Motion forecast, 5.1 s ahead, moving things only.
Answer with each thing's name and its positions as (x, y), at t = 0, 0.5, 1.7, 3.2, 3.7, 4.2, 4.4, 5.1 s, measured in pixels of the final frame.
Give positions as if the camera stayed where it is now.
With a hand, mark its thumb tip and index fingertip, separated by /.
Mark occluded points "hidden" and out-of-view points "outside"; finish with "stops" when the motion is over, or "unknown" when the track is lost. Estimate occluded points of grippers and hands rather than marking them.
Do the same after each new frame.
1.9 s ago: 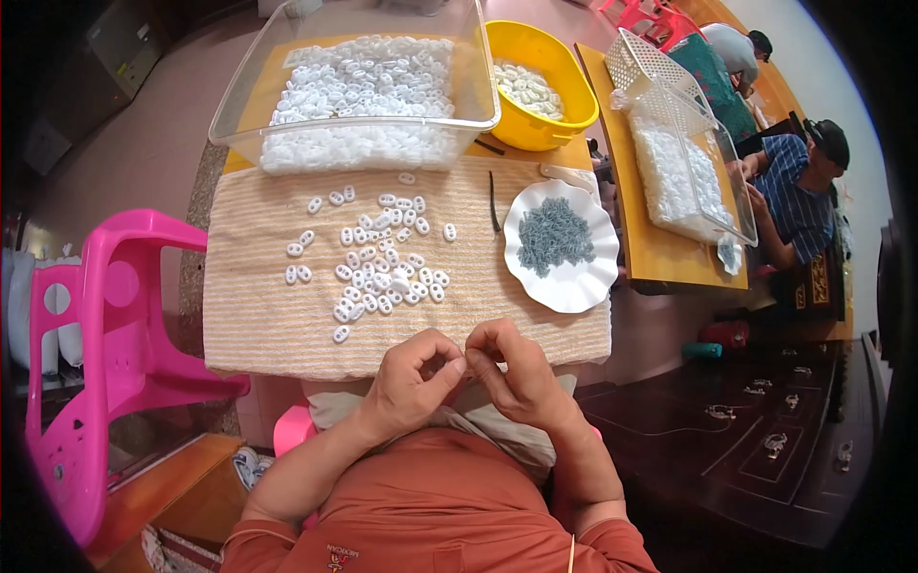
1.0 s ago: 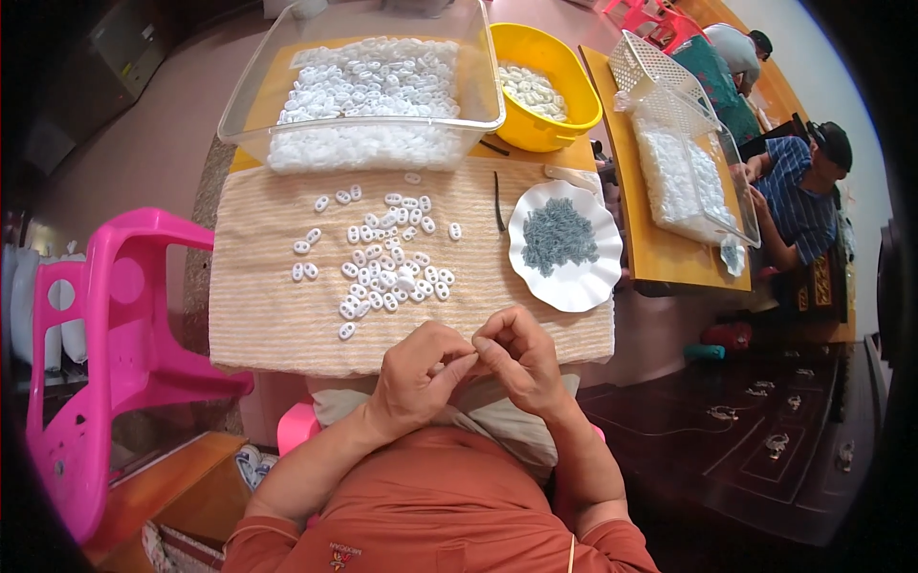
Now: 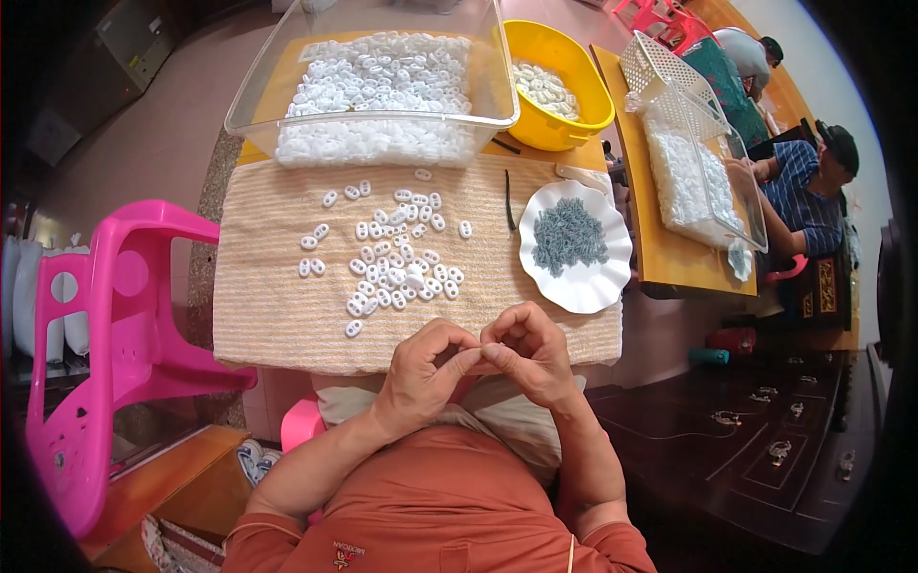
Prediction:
tiny metal spring: hidden (501, 343) (482, 350) hidden (482, 343) stops
left hand: (477, 354)/(473, 348) (477, 353)/(472, 345) (471, 352)/(471, 347) (469, 353)/(479, 351) (470, 352)/(479, 352) (465, 346)/(478, 333) stops
right hand: (489, 348)/(500, 331) (491, 351)/(505, 332) (493, 354)/(502, 351) (486, 364)/(486, 344) (492, 350)/(501, 342) (491, 343)/(509, 334) (489, 343)/(507, 335) (486, 347)/(503, 340)

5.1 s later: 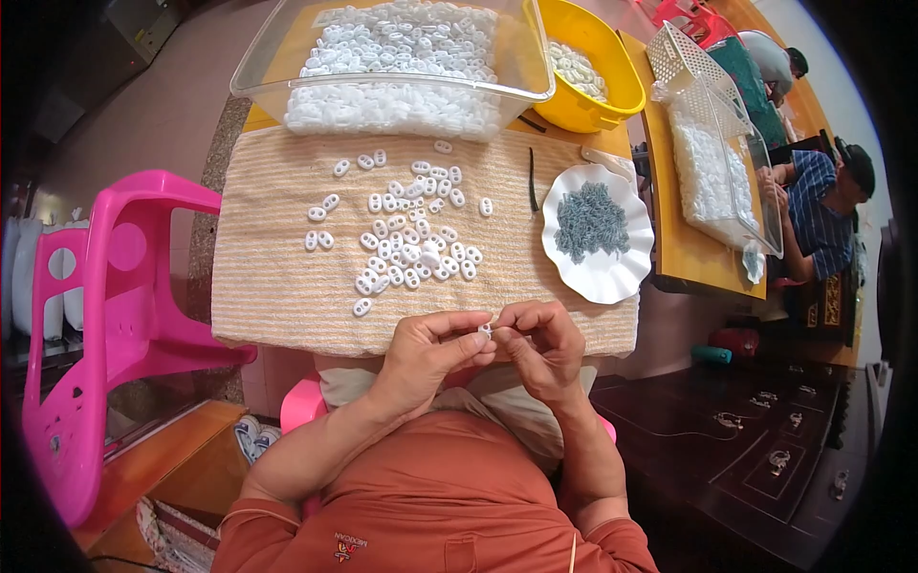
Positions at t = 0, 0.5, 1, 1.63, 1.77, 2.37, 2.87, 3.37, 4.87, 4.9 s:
white oval two-hole cord lock shell: (449, 233) (449, 233) (449, 233) (449, 233) (449, 233) (449, 233) (449, 233) (449, 236) (477, 311) (477, 311)
small white plastic cord lock plunger: (485, 331) (485, 334) (486, 335) (485, 332) (484, 332) (483, 329) (475, 322) (471, 319) stops
tiny metal spring: (493, 328) (492, 331) (493, 333) (497, 331) (496, 329) (494, 326) (485, 318) (481, 314) hidden hidden
right hand: (502, 334)/(520, 327) (501, 336)/(521, 330) (501, 336)/(520, 335) (505, 336)/(500, 316) (502, 338)/(497, 320) (512, 307)/(508, 298) (498, 230)/(497, 218) (462, 234)/(465, 227) (485, 322)/(473, 296) (484, 323)/(473, 296)

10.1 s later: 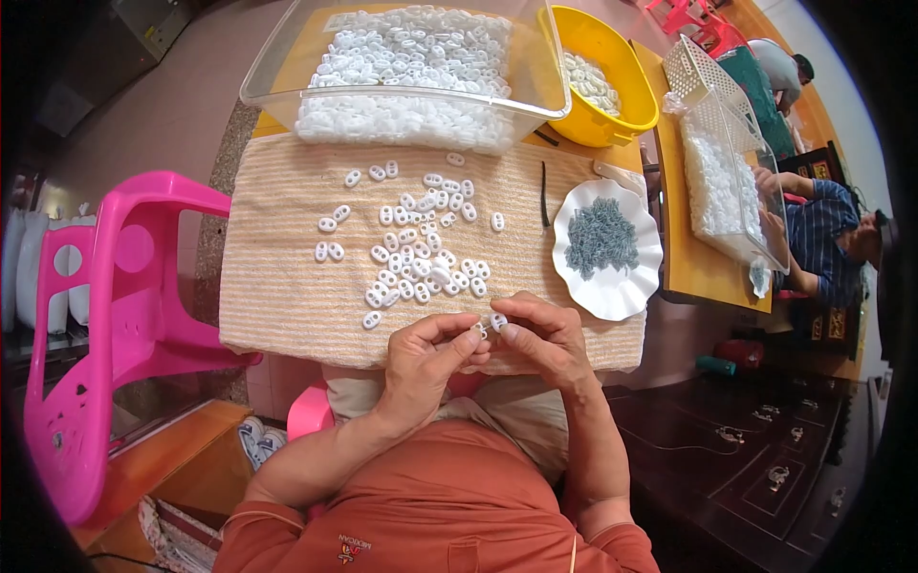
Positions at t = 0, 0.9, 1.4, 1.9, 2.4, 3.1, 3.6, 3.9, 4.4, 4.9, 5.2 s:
white oval two-hole cord lock shell: (499, 322) (496, 323) (492, 327) (492, 330) (494, 335) (498, 339) (494, 342) (490, 346) (493, 342) (548, 290) hidden
left hand: (471, 334)/(477, 319) (472, 334)/(479, 320) (472, 334)/(476, 319) (478, 338)/(480, 325) (477, 342)/(481, 330) (480, 343)/(483, 334) (480, 348)/(479, 339) (478, 349)/(477, 342) (478, 347)/(477, 343) (481, 340)/(487, 343) (496, 349)/(502, 345)
right hand: (504, 331)/(492, 305) (503, 331)/(492, 309) (500, 336)/(489, 313) (501, 338)/(489, 315) (503, 345)/(491, 322) (505, 348)/(492, 324) (500, 352)/(490, 326) (495, 356)/(486, 330) (495, 357)/(489, 334) (556, 288)/(560, 278) (647, 115)/(655, 93)

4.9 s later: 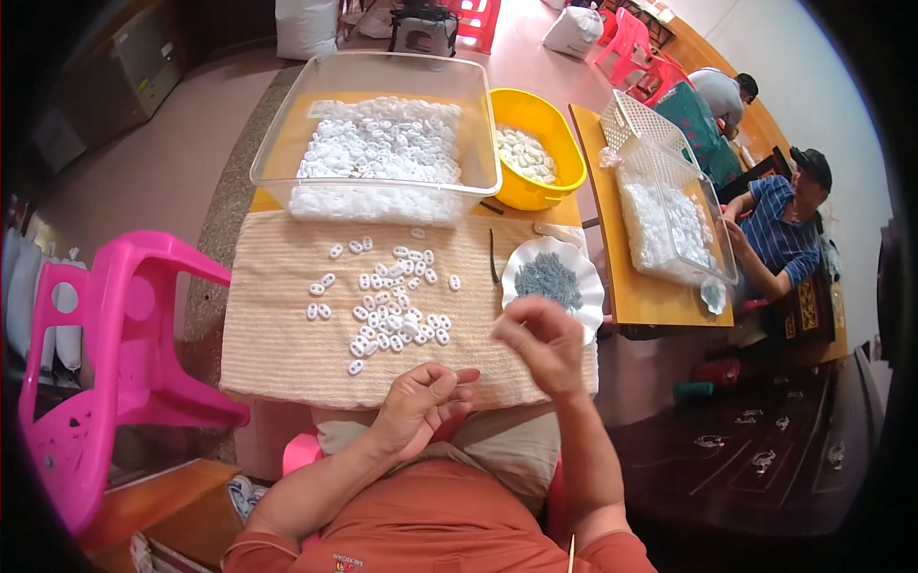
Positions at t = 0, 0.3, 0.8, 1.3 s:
right hand: (505, 328)/(506, 318) (565, 177)/(571, 157) (461, 320)/(454, 308) (419, 289)/(422, 283)

